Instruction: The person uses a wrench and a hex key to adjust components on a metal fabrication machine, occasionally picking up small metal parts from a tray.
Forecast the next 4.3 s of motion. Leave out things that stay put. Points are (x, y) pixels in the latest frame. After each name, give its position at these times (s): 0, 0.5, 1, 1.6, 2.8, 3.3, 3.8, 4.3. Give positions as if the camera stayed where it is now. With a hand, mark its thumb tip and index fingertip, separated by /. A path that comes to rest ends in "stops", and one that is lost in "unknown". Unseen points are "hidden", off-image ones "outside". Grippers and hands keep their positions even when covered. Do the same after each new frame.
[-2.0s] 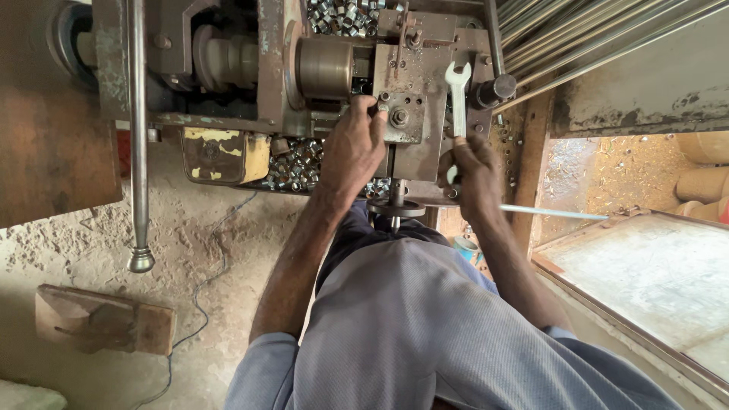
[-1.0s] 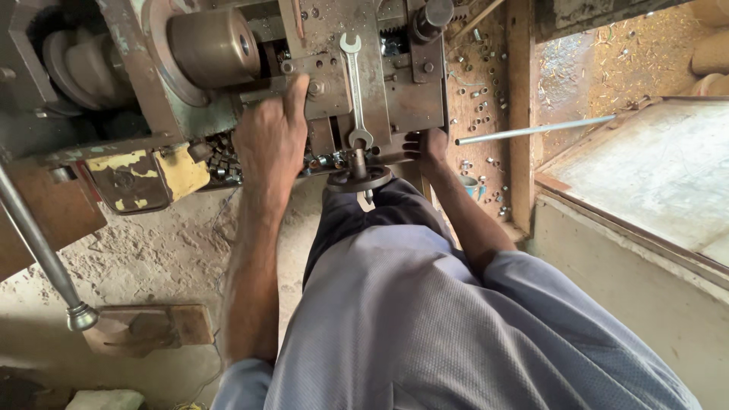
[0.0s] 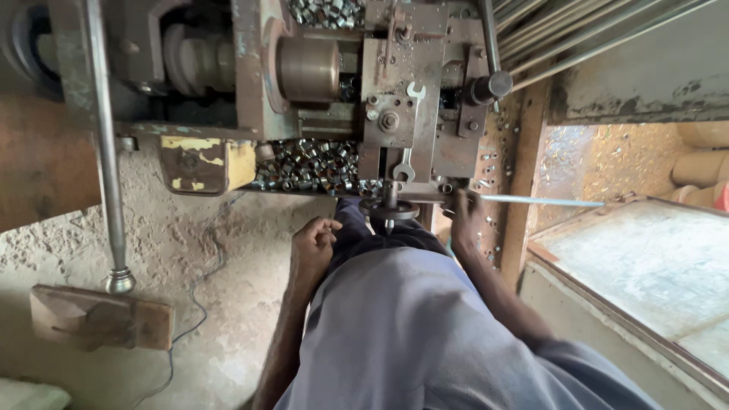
steel hex key: hidden (440, 154) (412, 98) (406, 93) (413, 96) (420, 91) (420, 91) (393, 71)
left hand: (322, 234)/(336, 225) (346, 203)/(344, 195) (366, 160)/(348, 117) (370, 147)/(361, 107) (376, 148)/(371, 93) (374, 142)/(368, 88) (371, 145)/(369, 92) (367, 145)/(367, 92)
right hand: (459, 192)/(455, 192) (438, 159)/(447, 139) (425, 114)/(417, 99) (431, 93)/(407, 88) (417, 90)/(430, 85) (505, 142)/(478, 137) (516, 83)/(475, 75) outside/(399, 27)

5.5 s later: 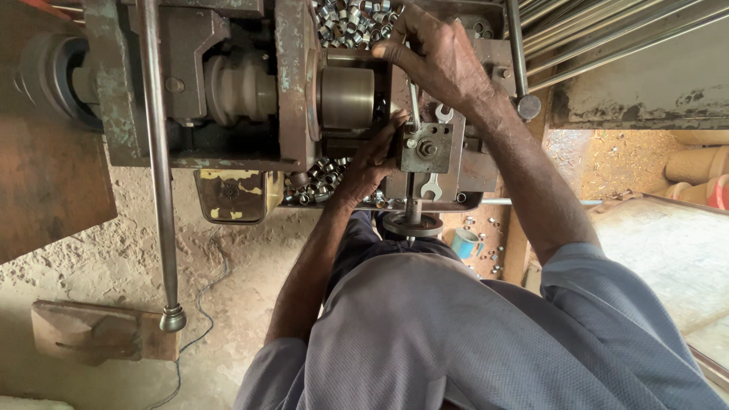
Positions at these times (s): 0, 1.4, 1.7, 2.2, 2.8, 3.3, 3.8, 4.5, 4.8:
steel hex key: (413, 97) (448, 120) (447, 121) (448, 129) (449, 151) (455, 156) (453, 155) (449, 131) (449, 107)
right hand: (381, 53)/(398, 41) (469, 85)/(482, 109) (440, 130)/(459, 109) (433, 135)/(455, 114) (430, 142)/(455, 123) (431, 149)/(459, 126) (429, 148)/(457, 122) (440, 139)/(451, 120) (431, 125)/(460, 115)

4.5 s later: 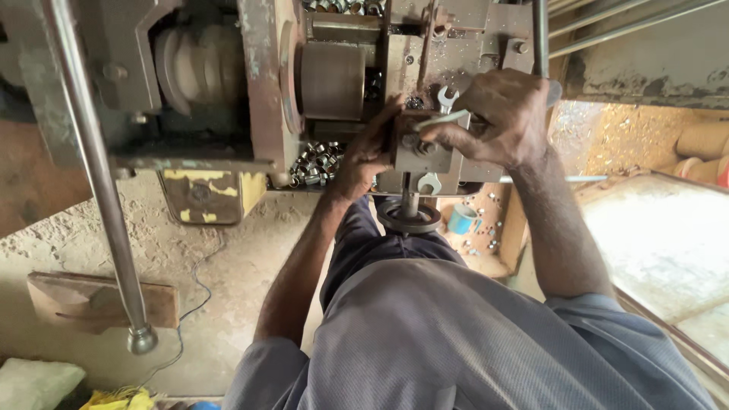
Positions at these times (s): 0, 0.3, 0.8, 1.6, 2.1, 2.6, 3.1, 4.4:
steel hex key: (453, 116) (457, 100) hidden hidden hidden hidden hidden hidden
left hand: (401, 160)/(397, 100) (399, 150)/(398, 88) (373, 194)/(363, 163) (323, 359)/(317, 350) (289, 409)/(284, 400) (277, 285)/(273, 278) (395, 149)/(375, 120) (389, 124)/(389, 111)
right hand: (440, 131)/(456, 107) (431, 116)/(466, 102) (411, 112)/(438, 90) (407, 86)/(420, 70) (361, 45)/(384, 20) (363, 72)/(396, 53) (391, 88)/(400, 70) (414, 169)/(451, 153)

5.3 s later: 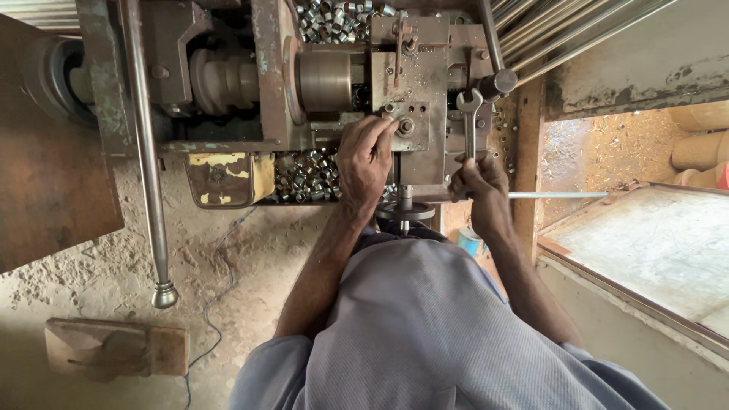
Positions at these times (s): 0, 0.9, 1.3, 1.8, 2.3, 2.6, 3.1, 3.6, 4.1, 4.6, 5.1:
silver open-ended wrench: (469, 137) (417, 160) (415, 163) (395, 163) (401, 168) (368, 158) (360, 187) (409, 169) (404, 164) (400, 166) (371, 166)
left hand: (394, 127)/(388, 120) (382, 127)/(381, 95) (385, 144)/(384, 97) (376, 134)/(374, 95) (387, 150)/(387, 102) (375, 163)/(384, 111) (345, 160)/(357, 110) (384, 134)/(384, 94) (380, 135)/(379, 99) stops
right hand: (466, 162)/(458, 167) (425, 181)/(421, 185) (422, 181)/(413, 182) (394, 181)/(384, 175) (378, 168)/(384, 191) (329, 159)/(332, 177) (343, 199)/(355, 224) (410, 160)/(405, 196) (404, 155)/(402, 192) (393, 159)/(397, 193) (342, 176)/(352, 198)

